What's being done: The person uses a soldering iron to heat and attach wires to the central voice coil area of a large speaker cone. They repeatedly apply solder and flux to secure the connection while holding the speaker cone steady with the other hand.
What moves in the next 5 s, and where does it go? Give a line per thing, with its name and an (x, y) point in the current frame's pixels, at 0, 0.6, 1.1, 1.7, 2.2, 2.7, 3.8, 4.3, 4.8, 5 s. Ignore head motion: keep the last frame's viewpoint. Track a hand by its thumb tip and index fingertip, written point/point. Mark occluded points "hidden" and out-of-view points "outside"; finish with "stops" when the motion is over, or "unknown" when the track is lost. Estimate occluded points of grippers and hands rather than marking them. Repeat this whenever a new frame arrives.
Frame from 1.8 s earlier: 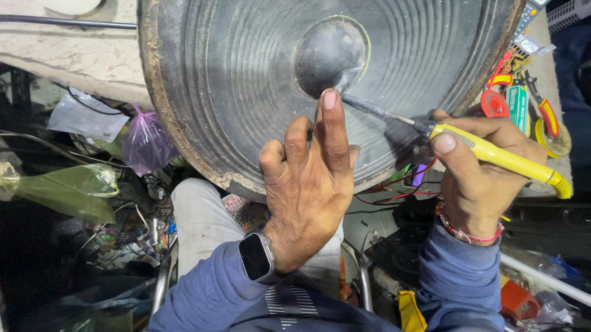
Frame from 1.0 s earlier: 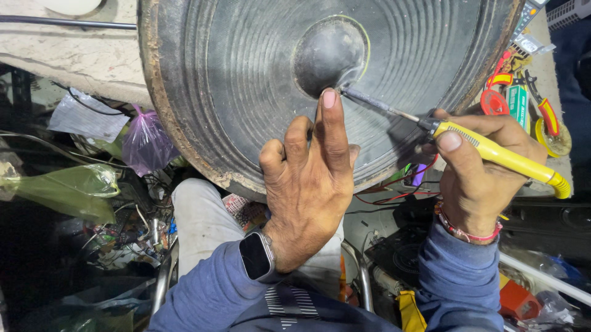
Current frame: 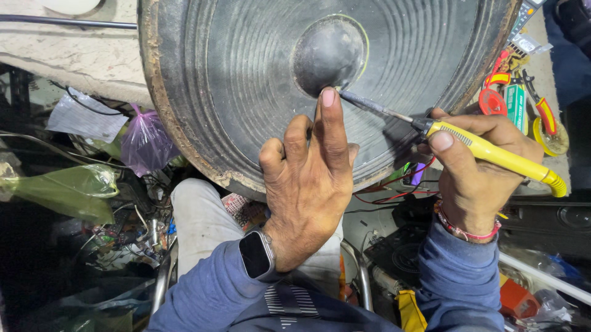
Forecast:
yellow soldering iron: (467, 142) (479, 129) (567, 248) (499, 231) (499, 217) stops
large grey speaker cone: (330, 57) (329, 57) (340, 51) (348, 72) (350, 66) (353, 63) (357, 76) (356, 75) (337, 61) (327, 64)
red-handled blade tool: hidden hidden (483, 145) (483, 145) (487, 148) (554, 167) outside outside (578, 175) (548, 182)
left hand: (346, 141)/(323, 105) (347, 144)/(320, 103) (349, 150)/(322, 93) (343, 169)/(326, 128) (353, 156)/(335, 119) (344, 165)/(333, 118) (327, 159)/(313, 117) (338, 160)/(328, 115) (352, 157)/(331, 104) (347, 158)/(322, 107)
right hand: (441, 129)/(450, 122) (480, 132)/(472, 128) (590, 260)/(573, 254) (500, 213)/(486, 214) (476, 161)/(494, 156) (577, 168)/(570, 175) (587, 148)/(589, 154) outside outside (510, 174)/(512, 162)

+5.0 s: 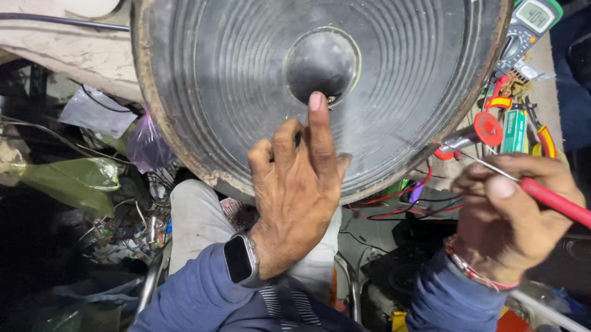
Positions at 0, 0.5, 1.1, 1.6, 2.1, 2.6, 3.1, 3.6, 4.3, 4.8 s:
yellow soldering iron: (503, 234) (503, 234) (503, 234) (503, 234) (503, 234) (503, 234) (509, 239) (513, 243) (551, 232) (544, 229)
large grey speaker cone: (322, 66) (315, 63) (319, 60) (318, 61) (322, 65) (322, 62) (326, 55) (328, 64) (342, 64) (340, 66)
red-handled blade tool: (545, 196) (416, 147) (398, 156) (385, 165) (488, 208) (565, 159) hidden hidden (505, 132) (505, 132)
left hand: (342, 162)/(313, 107) (330, 146)/(308, 101) (327, 148)/(308, 104) (336, 148)/(309, 106) (343, 153)/(315, 107) (341, 148)/(313, 98) (344, 147)/(318, 90) (347, 160)/(322, 103) (344, 157)/(322, 113) (343, 162)/(319, 118)
right hand: (507, 186)/(510, 174) (374, 126)/(378, 115) (357, 134)/(367, 116) (353, 144)/(362, 123) (459, 183)/(469, 167) (535, 162)/(528, 179) (532, 201)/(501, 216) (540, 256)/(522, 245) (560, 235)/(544, 230) (554, 227)/(540, 224)

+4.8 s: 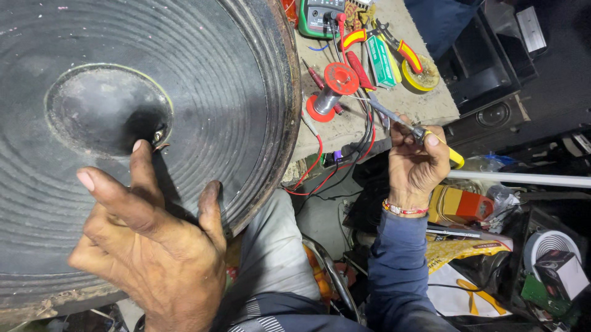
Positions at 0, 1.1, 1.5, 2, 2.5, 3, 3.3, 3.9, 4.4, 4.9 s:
yellow soldering iron: (430, 139) (413, 167) hidden hidden hidden hidden hidden hidden hidden hidden
large grey speaker cone: (111, 111) (102, 120) (94, 130) (88, 132) (86, 133) (89, 132) (88, 130) (53, 137) (49, 130) (49, 128)
left hand: (208, 192)/(96, 195) (214, 190)/(91, 185) (207, 194)/(99, 181) (198, 195)/(93, 185) (190, 197)/(90, 188) (197, 196)/(95, 184) (196, 195)/(92, 187) (172, 203)/(6, 174) (168, 191)/outside (174, 200)/outside
right hand: (434, 136)/(424, 138) (443, 155)/(434, 148) (337, 171)/(345, 149) (262, 158)/(277, 139) (258, 158)/(271, 141) (253, 158)/(266, 141) (255, 156)/(271, 137) (265, 151)/(283, 135) (226, 118)/(253, 102) (228, 126)/(251, 108)

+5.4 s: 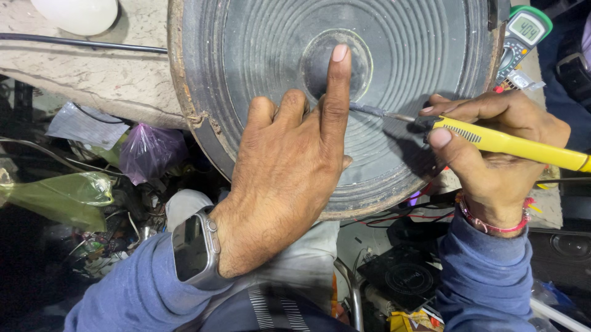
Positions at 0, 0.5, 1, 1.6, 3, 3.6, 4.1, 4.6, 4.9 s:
left hand: (346, 162)/(330, 55) (345, 160)/(332, 53) (341, 158)/(327, 55) (339, 157)/(328, 55) (332, 152)/(334, 61) (334, 151)/(334, 58) (333, 153)/(335, 61) (336, 157)/(332, 64) (328, 157)/(332, 63)
right hand: (436, 124)/(456, 116) (441, 124)/(458, 120) (445, 124)/(460, 116) (443, 127)/(457, 122) (445, 125)/(458, 123) (446, 124)/(458, 117) (448, 126)/(459, 120) (444, 128)/(457, 118) (445, 132)/(453, 127)

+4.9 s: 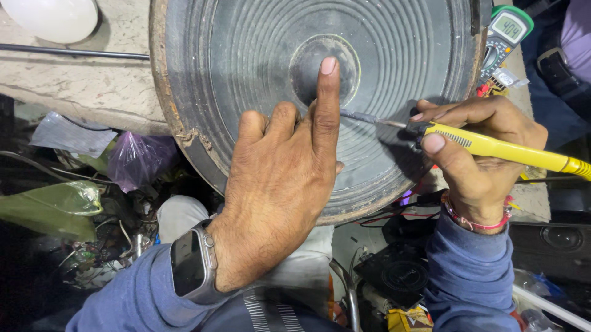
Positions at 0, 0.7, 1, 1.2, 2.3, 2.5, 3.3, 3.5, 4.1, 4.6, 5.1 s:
yellow soldering iron: (464, 141) (462, 141) (462, 140) (462, 140) (550, 75) (540, 114) (518, 164) (520, 162) (518, 166) (515, 167) (520, 163)
large grey speaker cone: (324, 72) (326, 69) (326, 69) (326, 70) (341, 79) (343, 80) (345, 82) (346, 80) (348, 82) (347, 83) (352, 80)
left hand: (319, 157)/(319, 63) (320, 153)/(321, 64) (319, 152)/(320, 64) (330, 158)/(319, 64) (328, 162)/(326, 54) (325, 152)/(328, 63) (324, 118)/(305, 115) (319, 115)/(309, 114) (327, 118)/(315, 103) (317, 136)/(327, 119) (330, 127)/(324, 108)
right hand: (434, 128)/(443, 123) (431, 127)/(442, 117) (432, 125)/(444, 117) (431, 126)/(445, 117) (495, 97)/(549, 48) (491, 114)/(566, 82) (460, 156)/(546, 140) (457, 156)/(547, 142) (458, 157)/(562, 147) (458, 155)/(556, 145) (461, 153)/(557, 143)

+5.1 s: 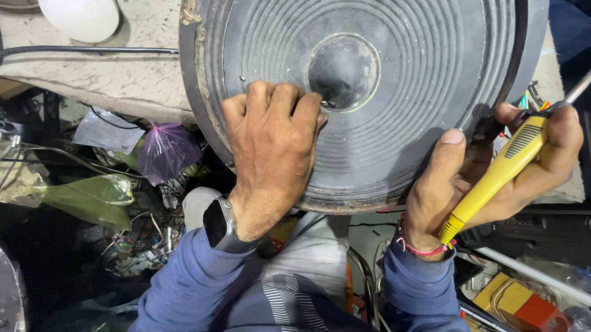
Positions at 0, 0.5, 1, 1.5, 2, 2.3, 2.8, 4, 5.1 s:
yellow soldering iron: (519, 148) (500, 150) (505, 150) (513, 148) (516, 156) (503, 162) (454, 182) (500, 120) (423, 192)
large grey speaker cone: (344, 72) (351, 62) (354, 64) (354, 63) (355, 70) (353, 70) (351, 76) (335, 72) (338, 81)
left hand: (325, 119)/(318, 100) (328, 105)/(328, 93) (333, 108)/(333, 104) (319, 117)/(340, 92) (323, 106)/(323, 75) (326, 105)/(326, 80) (325, 109)/(324, 79) (314, 109)/(312, 82) (304, 116)/(303, 95)
right hand: (459, 140)/(557, 124) (444, 136)/(538, 127) (441, 134)/(541, 130) (447, 136)/(549, 131) (451, 138)/(551, 135) (441, 148)/(539, 141) (413, 164)/(482, 161) (448, 114)/(514, 67) (423, 200)/(458, 174)

